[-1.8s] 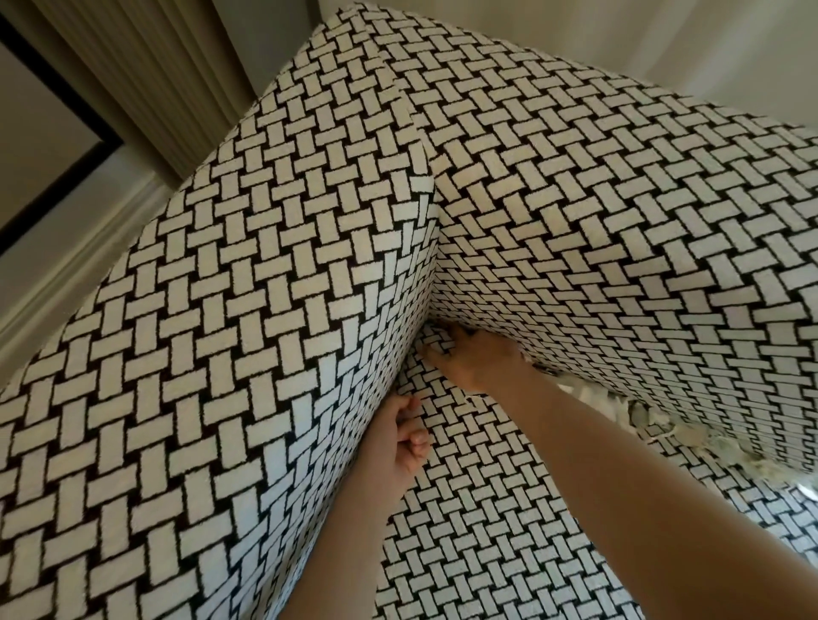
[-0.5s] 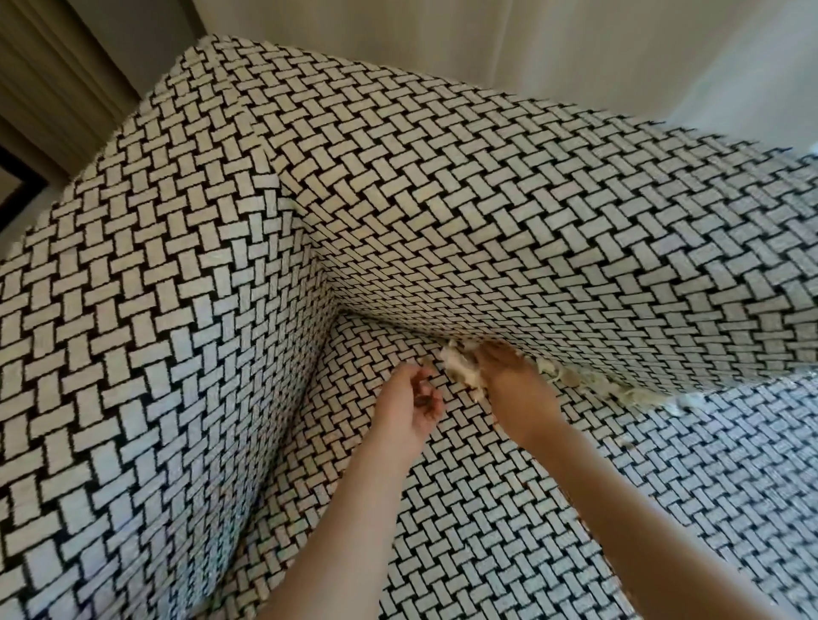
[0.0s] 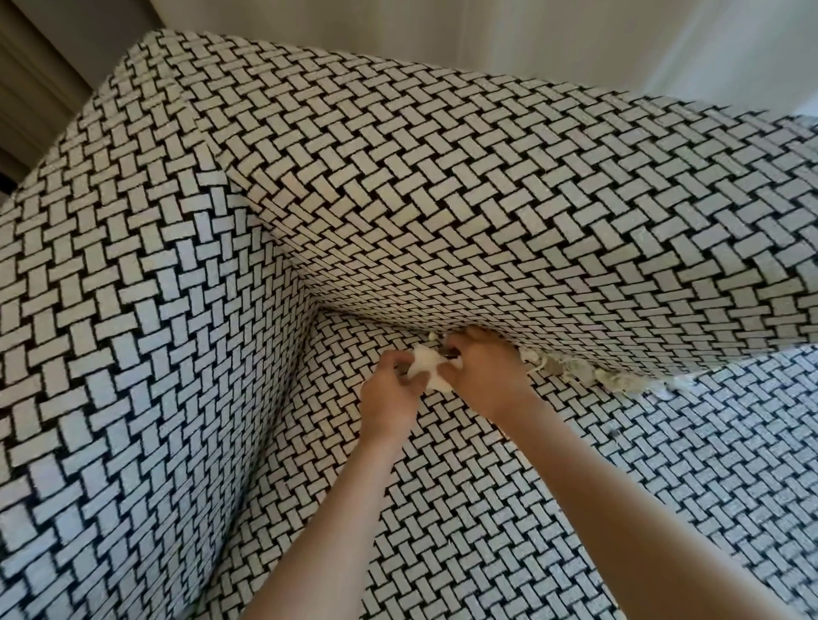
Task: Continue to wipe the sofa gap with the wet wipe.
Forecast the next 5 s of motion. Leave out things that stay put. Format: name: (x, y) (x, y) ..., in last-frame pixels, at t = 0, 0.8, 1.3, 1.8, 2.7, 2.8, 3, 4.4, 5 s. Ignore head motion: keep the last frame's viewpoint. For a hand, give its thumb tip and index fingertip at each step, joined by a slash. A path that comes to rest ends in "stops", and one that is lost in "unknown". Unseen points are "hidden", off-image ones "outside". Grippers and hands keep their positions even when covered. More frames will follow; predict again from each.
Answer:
white tissue scraps: (431, 367) (437, 372) (416, 392) (427, 382) (394, 419) stops
left hand: (423, 366)/(415, 356) (418, 372)/(424, 351) (405, 360)/(403, 385) (436, 379)/(424, 366) (449, 338)/(454, 345) (464, 343)/(455, 339) (461, 337)/(453, 343) (483, 401)/(499, 370) (410, 432)/(435, 424)
right hand: (439, 357)/(444, 340) (453, 370)/(451, 354) (482, 379)/(464, 368) (482, 364)/(484, 361) (517, 396)/(508, 393) (528, 365)/(512, 369) (515, 359)/(511, 349) (574, 371)/(551, 380) (466, 430)/(429, 433)

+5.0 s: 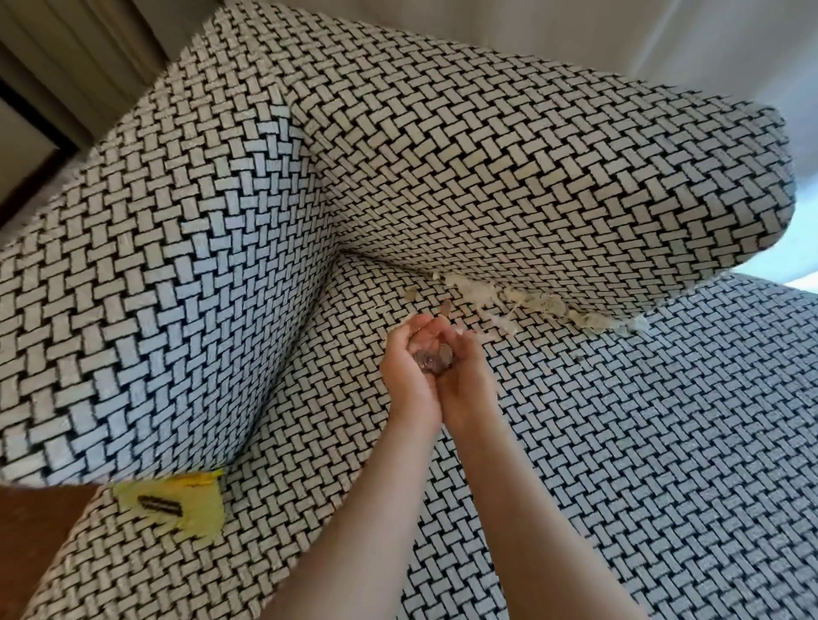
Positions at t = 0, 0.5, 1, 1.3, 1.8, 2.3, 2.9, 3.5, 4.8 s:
handful of coins: (435, 358) (351, 405) (263, 478) (206, 503) (134, 522) (141, 513) hidden hidden hidden
yellow zipper pouch: (175, 504) (175, 504) (194, 467) (219, 477) (192, 488) (186, 494) (178, 502) stops
left hand: (414, 325)/(434, 316) (319, 386)/(311, 365) (149, 474)/(121, 491) (156, 475)/(134, 474) (138, 525)/(112, 516) (132, 528)/(109, 519) (257, 482)/(234, 503) (400, 344)/(380, 329) (386, 312)/(382, 298)
right hand: (458, 332)/(428, 327) (357, 375)/(334, 367) (242, 456)/(241, 474) (178, 490)/(183, 504) (101, 518)/(91, 505) (124, 523)/(115, 509) (246, 430)/(225, 432) (454, 358)/(467, 337) (411, 300)/(407, 296)

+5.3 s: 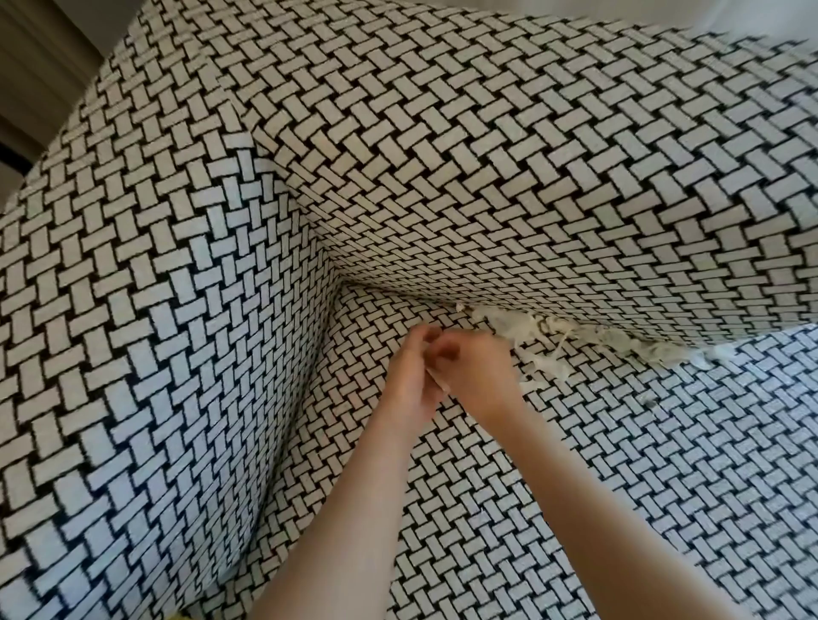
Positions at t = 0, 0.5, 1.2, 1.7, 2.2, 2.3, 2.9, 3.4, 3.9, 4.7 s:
white tissue scraps: (432, 380) hidden hidden (438, 368) (429, 374) (427, 373) (452, 389) (481, 394) (484, 381) (458, 361)
left hand: (434, 331)/(453, 334) (428, 327)/(442, 324) (423, 334)/(440, 333) (433, 343)/(452, 331) (433, 342)/(450, 329) (427, 348)/(448, 330) (441, 350)/(462, 340) (487, 340)/(492, 358) (493, 337)/(488, 336) (461, 305)/(460, 323)
right hand: (431, 349)/(424, 357) (449, 298)/(465, 319) (427, 380)/(421, 368) (475, 342)/(461, 342) (429, 348)/(422, 344) (446, 343)/(437, 328) (498, 373)/(502, 365) (521, 370)/(514, 349) (544, 367)/(535, 352) (498, 326)/(493, 303)

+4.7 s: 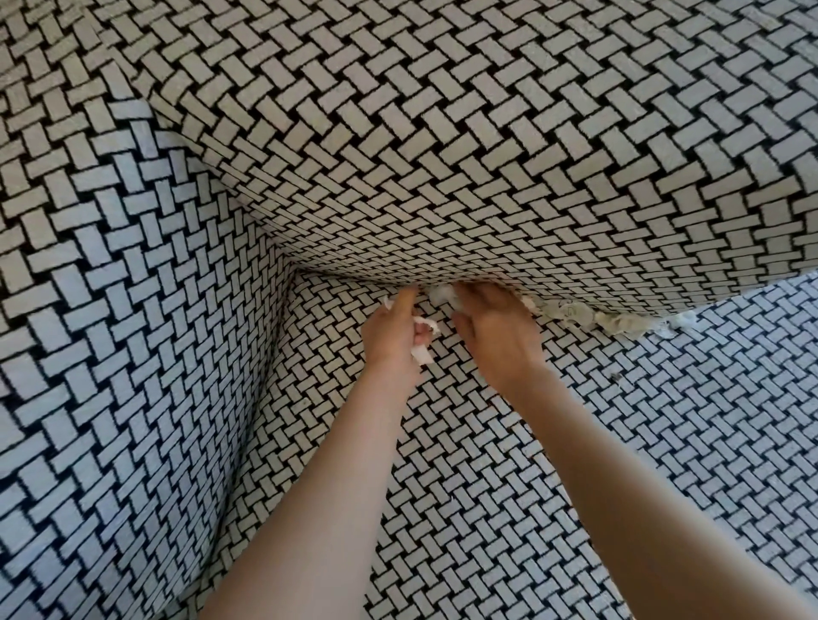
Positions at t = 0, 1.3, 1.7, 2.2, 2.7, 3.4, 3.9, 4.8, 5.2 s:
white tissue scraps: (421, 348) (392, 362) (399, 360) (413, 365) (415, 360) (420, 364) (433, 365) (480, 379) (458, 347)
left hand: (419, 288)/(420, 307) (356, 298)/(370, 319) (380, 319)/(394, 299) (387, 324)/(409, 301) (388, 324)/(405, 298) (396, 324)/(416, 300) (411, 313)/(430, 299) (487, 309)/(495, 324) (451, 290)/(448, 293)
right hand: (460, 308)/(455, 284) (414, 308)/(418, 290) (459, 310)/(451, 308) (436, 289)/(430, 287) (445, 310)/(446, 301) (497, 334)/(486, 321) (508, 317)/(485, 290) (494, 323)/(487, 310) (498, 301)/(505, 301)

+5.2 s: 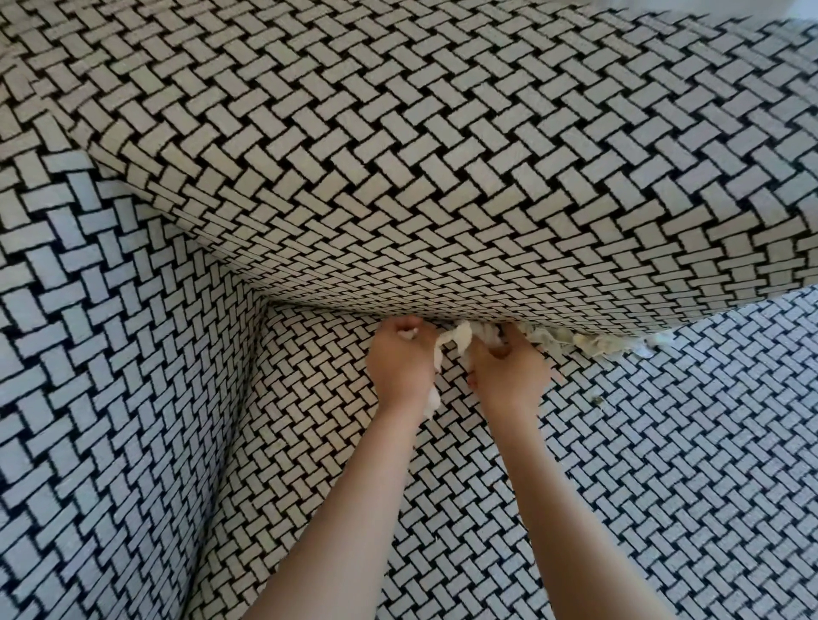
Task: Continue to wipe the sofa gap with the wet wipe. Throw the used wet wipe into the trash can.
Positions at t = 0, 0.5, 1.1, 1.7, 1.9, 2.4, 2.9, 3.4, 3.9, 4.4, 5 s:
white tissue scraps: (436, 377) (436, 343) (432, 408) (394, 466) (403, 490) (450, 495) (422, 565) outside outside outside outside
left hand: (426, 320)/(423, 322) (446, 334)/(435, 322) (440, 351)/(442, 352) (385, 395)/(371, 404) (401, 409)/(387, 422) (428, 406)/(430, 423) (412, 521)/(427, 507) outside outside outside outside
right hand: (474, 328)/(482, 327) (482, 315)/(478, 333) (449, 366)/(436, 360) (477, 403)/(470, 399) (505, 392)/(518, 371) (492, 396)/(480, 411) (423, 582)/(400, 532) outside outside outside outside

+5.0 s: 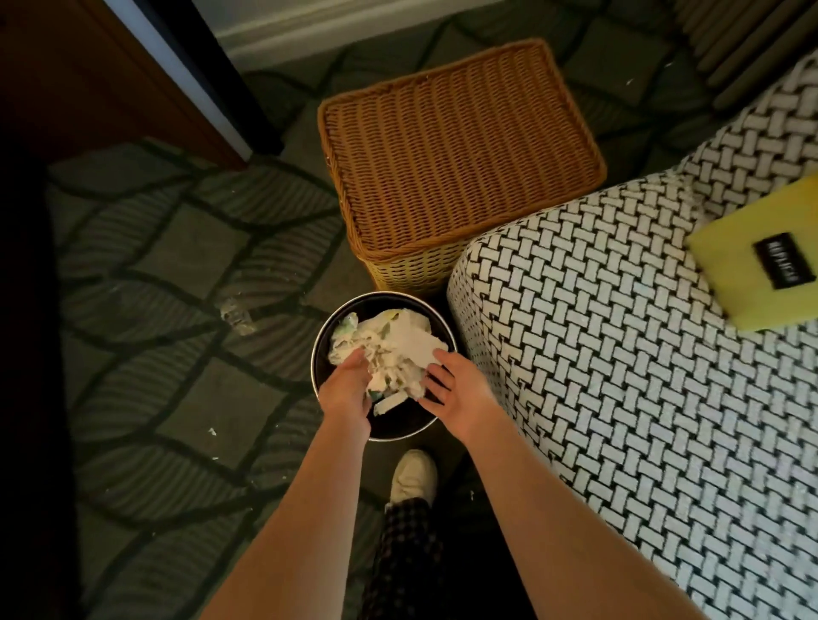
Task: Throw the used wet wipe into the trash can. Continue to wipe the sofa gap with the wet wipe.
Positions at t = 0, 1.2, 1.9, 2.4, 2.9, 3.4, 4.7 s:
left hand: (359, 375)/(360, 350) outside outside outside outside outside outside
right hand: (440, 354)/(432, 352) outside outside outside outside outside outside

